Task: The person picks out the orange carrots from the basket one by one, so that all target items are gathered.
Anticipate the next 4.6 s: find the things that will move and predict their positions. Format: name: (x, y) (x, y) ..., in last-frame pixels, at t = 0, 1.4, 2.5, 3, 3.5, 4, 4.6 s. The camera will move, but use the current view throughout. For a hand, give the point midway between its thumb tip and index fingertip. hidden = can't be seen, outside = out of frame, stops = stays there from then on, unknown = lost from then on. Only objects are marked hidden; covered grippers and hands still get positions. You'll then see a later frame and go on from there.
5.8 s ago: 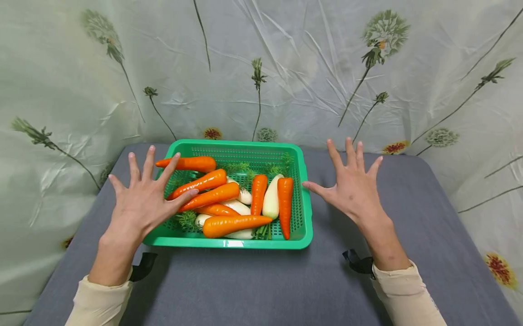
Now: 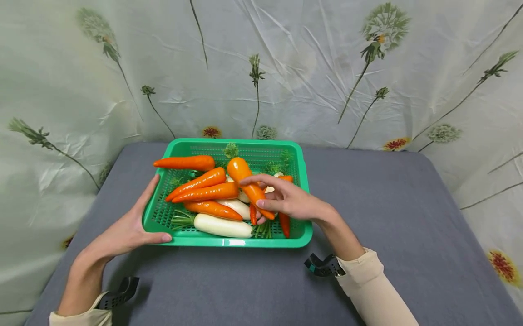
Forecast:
orange carrot: (250, 186) (304, 161) (324, 165) (324, 170) (323, 175) stops
right hand: (246, 196) (299, 166) (320, 169) (319, 174) (317, 177) (317, 181) (321, 178)

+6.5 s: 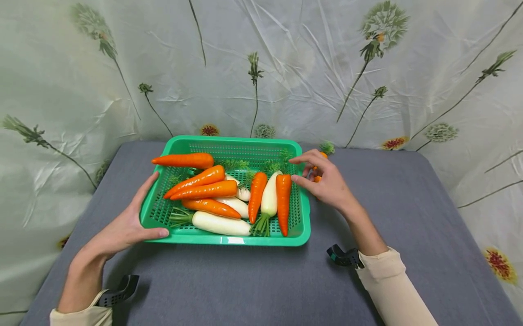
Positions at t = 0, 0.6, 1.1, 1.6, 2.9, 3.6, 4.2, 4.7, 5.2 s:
orange carrot: (284, 202) (284, 202) (284, 202) (283, 201) (285, 195) (293, 176) (315, 161) (327, 162) (333, 166)
right hand: (290, 171) (284, 176) (276, 182) (273, 186) (282, 180) (294, 162) (323, 142) (335, 143) (340, 150)

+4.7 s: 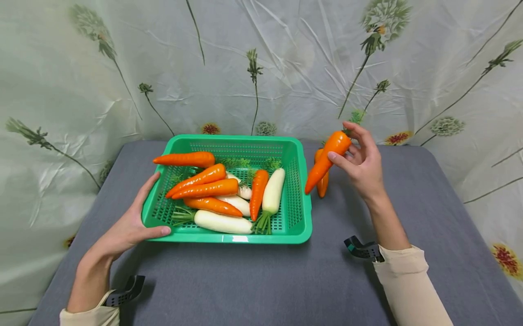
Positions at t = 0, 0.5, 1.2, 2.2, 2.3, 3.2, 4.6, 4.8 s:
orange carrot: (328, 159) (334, 163) (338, 169) (337, 176) (337, 177) (337, 173) (338, 179) (338, 179)
right hand: (335, 140) (341, 147) (341, 154) (340, 159) (339, 160) (339, 157) (345, 152) (343, 151)

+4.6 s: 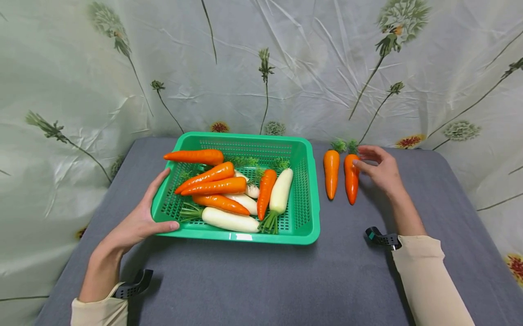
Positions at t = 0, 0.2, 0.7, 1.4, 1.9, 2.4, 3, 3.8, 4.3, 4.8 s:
right hand: (356, 154) (353, 153) (341, 147) (316, 147) (302, 154) (289, 161) (271, 169) (250, 174) (242, 178) (239, 179)

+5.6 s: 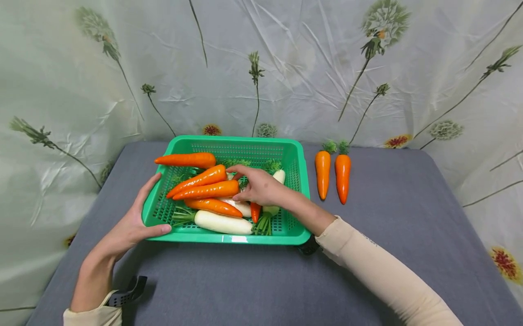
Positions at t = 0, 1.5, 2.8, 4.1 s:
orange carrot: (208, 190) (236, 191) (273, 176) (316, 167)
right hand: (225, 186) (240, 176) (281, 160) (324, 150)

